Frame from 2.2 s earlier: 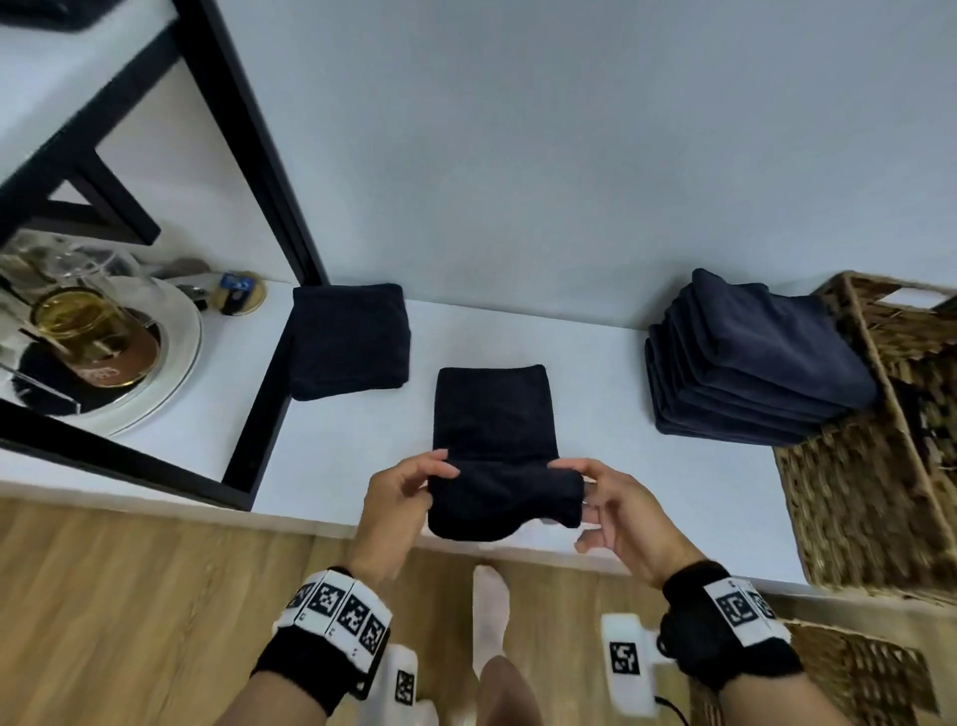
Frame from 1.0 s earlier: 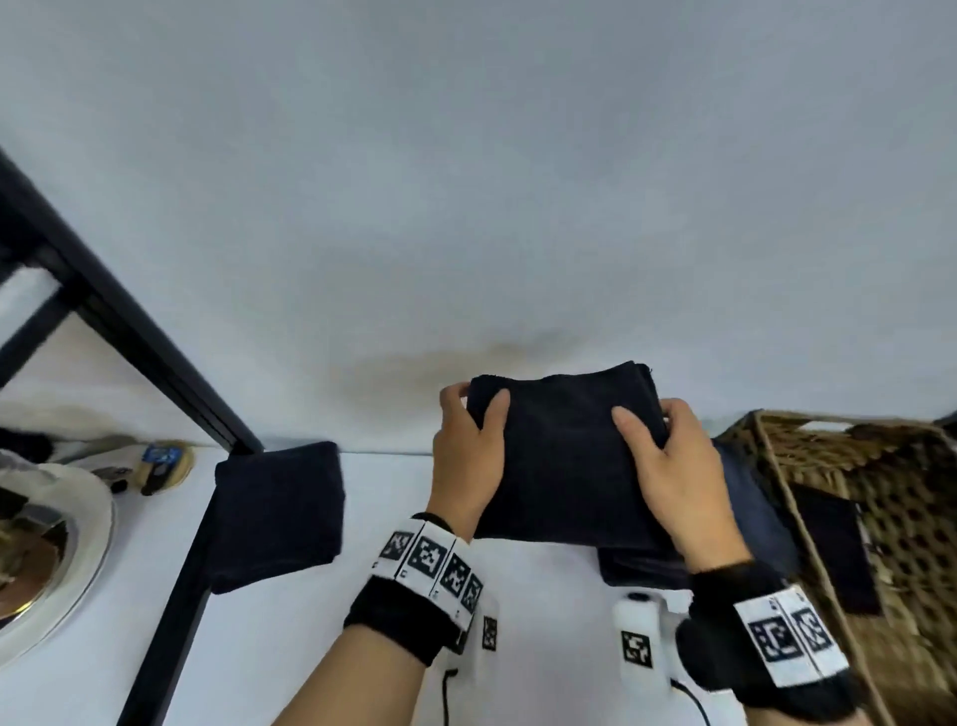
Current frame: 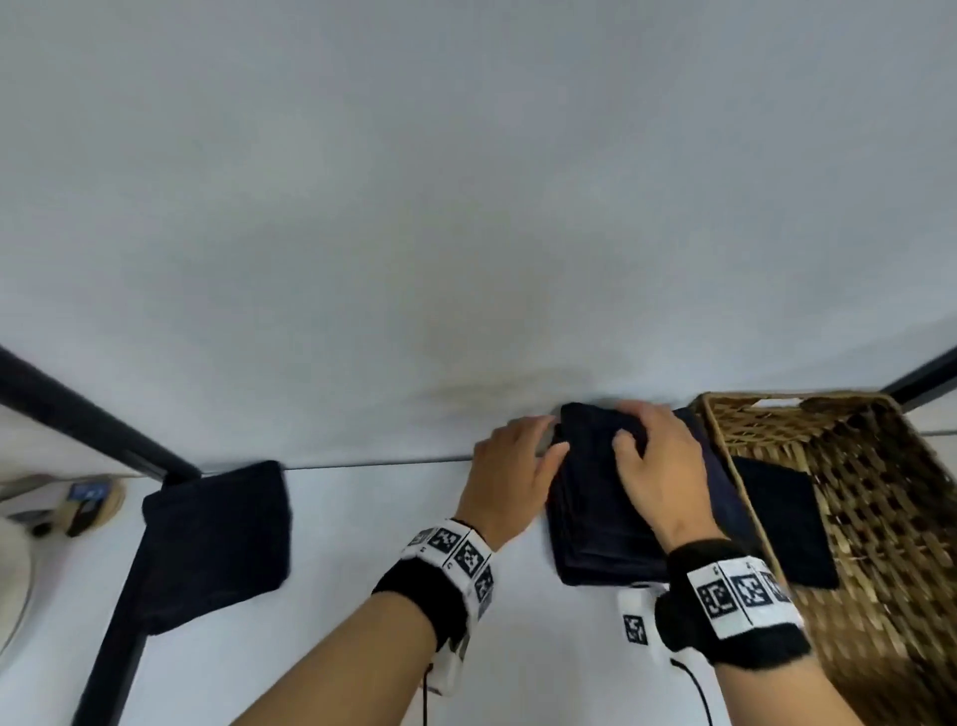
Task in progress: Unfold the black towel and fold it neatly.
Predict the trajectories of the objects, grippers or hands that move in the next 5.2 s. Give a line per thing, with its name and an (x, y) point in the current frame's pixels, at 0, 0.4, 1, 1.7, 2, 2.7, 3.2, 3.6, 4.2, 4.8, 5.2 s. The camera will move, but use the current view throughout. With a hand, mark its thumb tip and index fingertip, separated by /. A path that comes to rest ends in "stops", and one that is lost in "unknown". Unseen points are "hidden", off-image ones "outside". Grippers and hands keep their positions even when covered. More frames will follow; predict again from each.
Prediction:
black towel: (214, 542) (213, 535) (209, 567) (143, 533) (119, 664) (37, 663) outside (111, 567) (143, 575) (167, 537) (189, 402)
left hand: (562, 448)/(548, 425) (268, 583)/(245, 550) (200, 501)/(192, 494) (133, 414)/(135, 399) (32, 510)/(49, 401) outside outside outside (2, 385)/(13, 299) outside outside
right hand: (618, 433)/(615, 404) (289, 539)/(279, 518) (233, 498)/(227, 490) (113, 530)/(141, 488) (114, 483)/(77, 508) outside/(23, 517) (78, 524)/(51, 521) (340, 465)/(322, 487) (128, 306)/(114, 334) (406, 385)/(455, 400) outside

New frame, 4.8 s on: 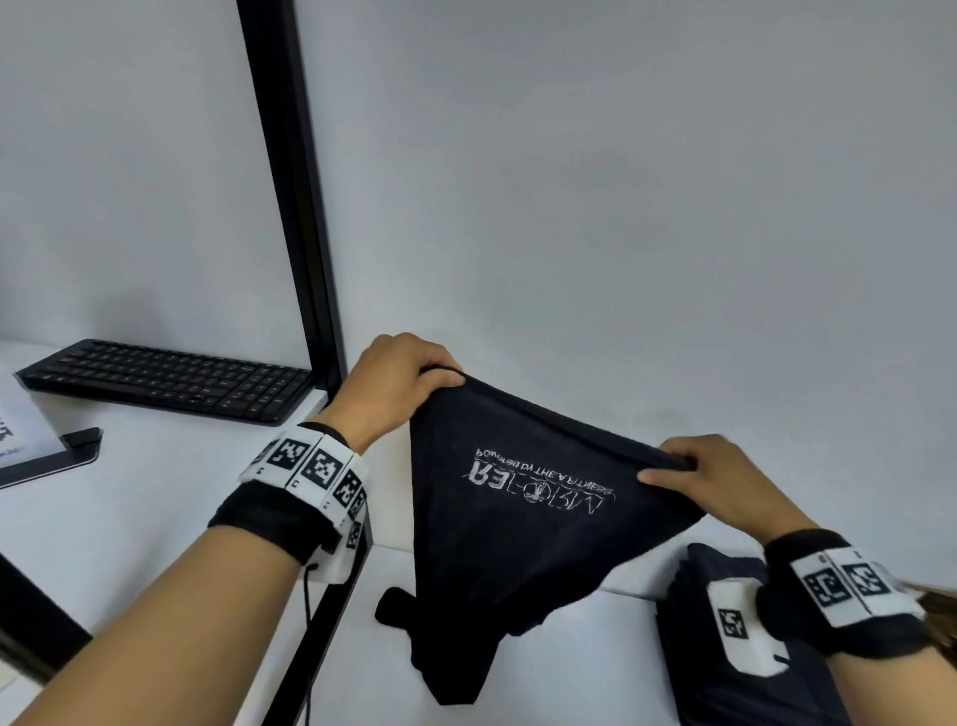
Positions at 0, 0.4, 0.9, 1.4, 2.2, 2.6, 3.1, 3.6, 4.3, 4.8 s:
black towel: (501, 531) (545, 457) (594, 402) outside outside (498, 724) (495, 719) (503, 617) (510, 667) (507, 619)
left hand: (461, 373)/(464, 375) (411, 270)/(432, 276) (291, 66)/(302, 44) (340, 550)/(346, 551) (423, 611)/(424, 611) (428, 612)/(428, 611) (417, 604)/(418, 601) (372, 540)/(376, 536) (371, 519)/(379, 523) (350, 590)/(358, 589)
right hand: (640, 475)/(669, 488) (712, 307)/(718, 310) outside (800, 623)/(769, 626) (579, 629)/(578, 639) (576, 630)/(573, 633) (585, 630)/(583, 632) (655, 598)/(658, 601) (692, 557)/(688, 539) (673, 615)/(660, 609)

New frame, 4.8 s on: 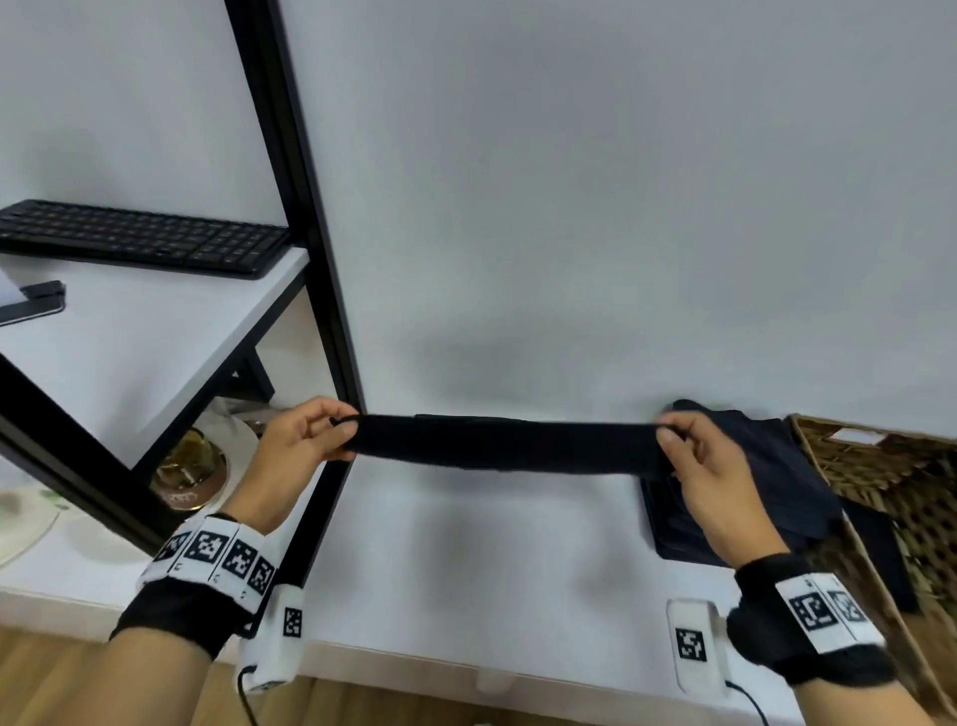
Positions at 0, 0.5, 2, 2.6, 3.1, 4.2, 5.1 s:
black towel: (505, 445) (503, 554) (479, 562) (477, 502) (477, 501) (720, 399) (760, 447)
black towel: (879, 551) hidden hidden hidden hidden hidden (820, 545)
left hand: (350, 428)/(358, 425) (398, 510)/(402, 510) (426, 614)/(426, 587) (446, 488)/(438, 487) (475, 495)/(464, 473) (672, 367)/(638, 336) (829, 455)/(796, 432)
right hand: (663, 435)/(651, 430) (609, 539)/(605, 542) (543, 620)/(520, 615) (513, 477)/(522, 485) (488, 477)/(483, 461) (771, 371)/(789, 352) (874, 534)/(897, 537)

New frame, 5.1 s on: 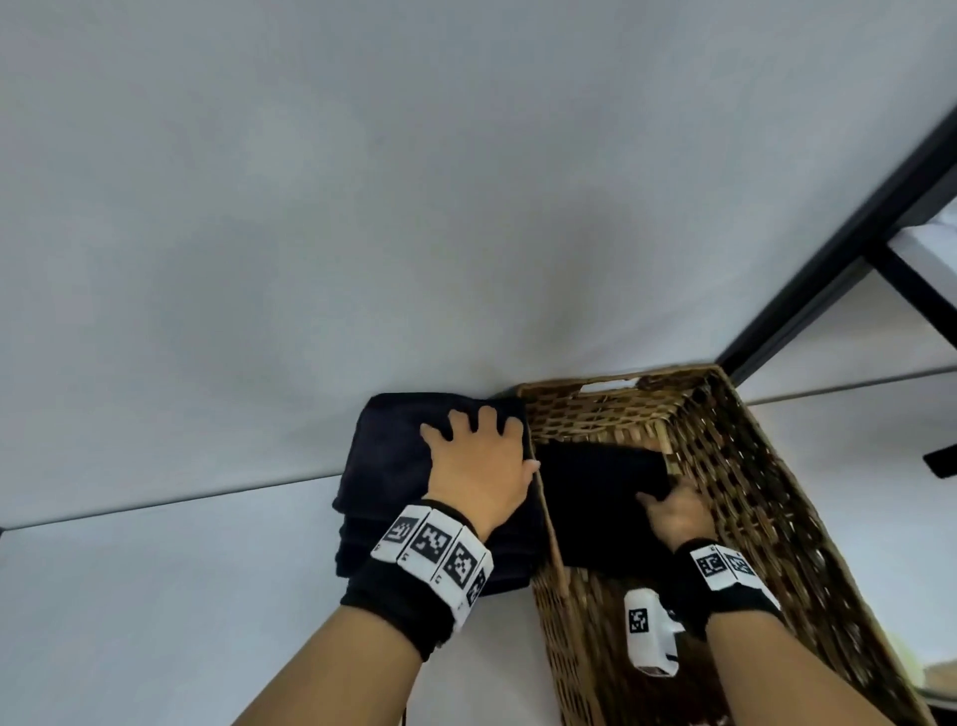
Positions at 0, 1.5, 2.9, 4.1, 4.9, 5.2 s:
black towel: (601, 506) outside outside hidden outside outside
left hand: (529, 459)/(505, 423) outside unknown
right hand: (638, 495)/(668, 485) outside unknown

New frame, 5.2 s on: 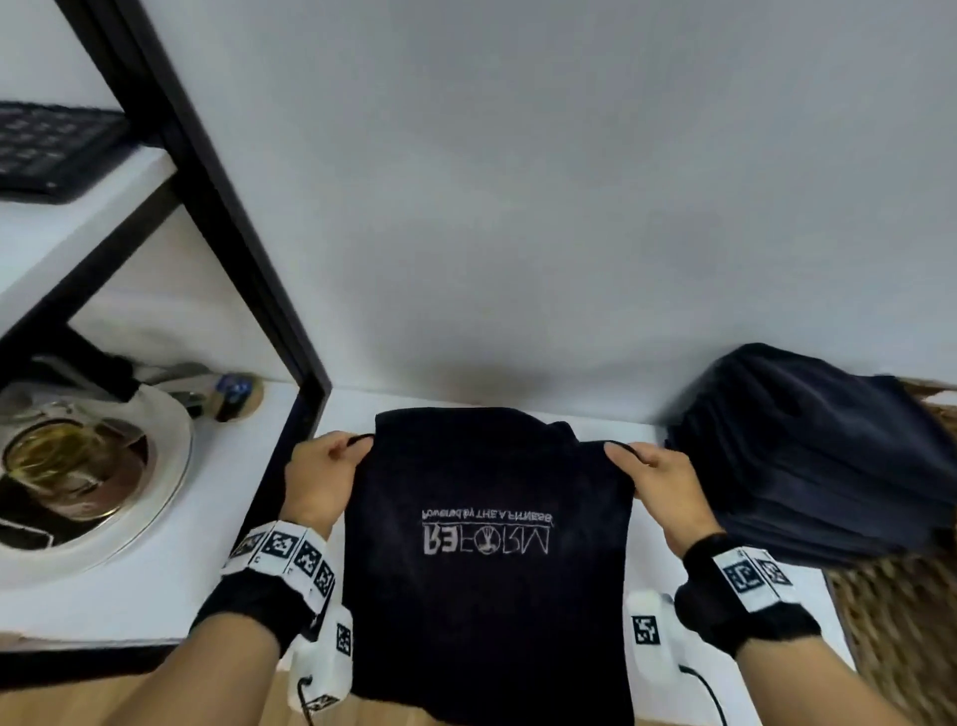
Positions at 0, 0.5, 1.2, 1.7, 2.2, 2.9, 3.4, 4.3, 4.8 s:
black towel: (487, 561) (483, 504) (478, 443) (498, 579) (501, 482) (493, 566) (492, 554) (480, 507) (490, 491)
left hand: (372, 444)/(366, 464) (412, 410)/(412, 412) (330, 379)/(320, 375) (267, 398)/(287, 386) (256, 406)/(287, 385) (392, 487)/(387, 472) (427, 547)/(413, 532) (437, 485)/(436, 475) (465, 456)/(439, 468)
right hand: (608, 452)/(603, 470) (554, 417)/(552, 420) (665, 374)/(666, 372) (758, 395)/(751, 401) (781, 385)/(771, 376) (614, 518)/(610, 496) (573, 577)/(588, 561) (545, 515)/(548, 518) (515, 457)/(534, 465)

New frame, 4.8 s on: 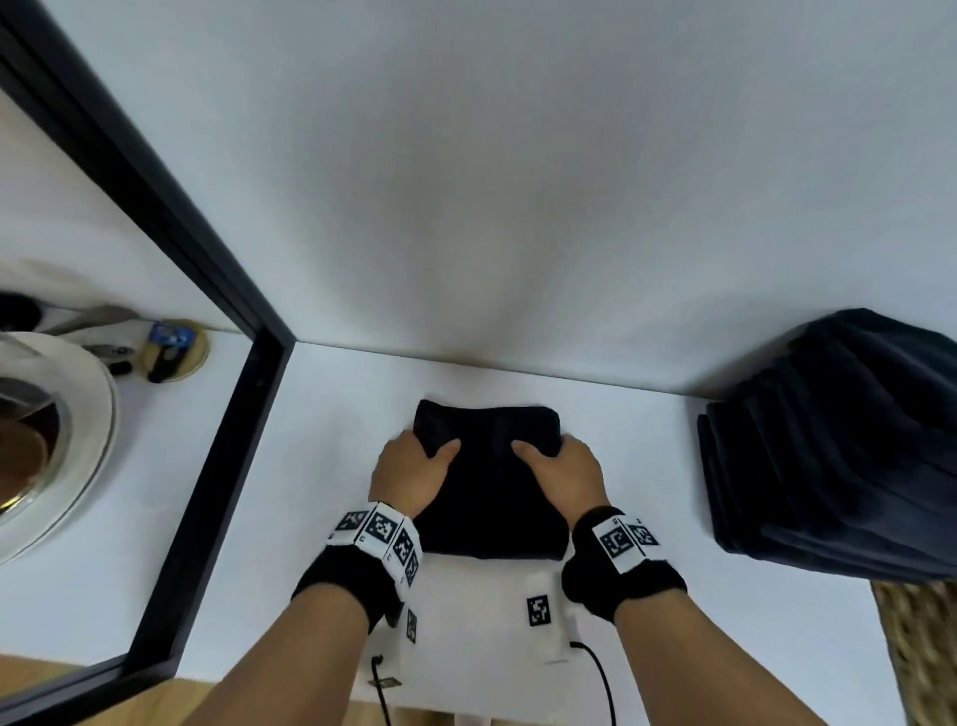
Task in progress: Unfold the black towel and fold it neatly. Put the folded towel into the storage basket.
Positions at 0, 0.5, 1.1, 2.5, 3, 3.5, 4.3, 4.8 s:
black towel: (897, 389) (897, 389) (897, 389) (897, 389) (955, 439) outside outside outside
black towel: (487, 479) (706, 480) outside outside outside outside hidden hidden
left hand: (457, 433)/(426, 442) (594, 323)/(538, 317) outside outside outside/(922, 377) outside outside/(944, 468) outside
right hand: (519, 436)/(542, 441) (816, 363)/(807, 383) outside outside outside outside outside outside

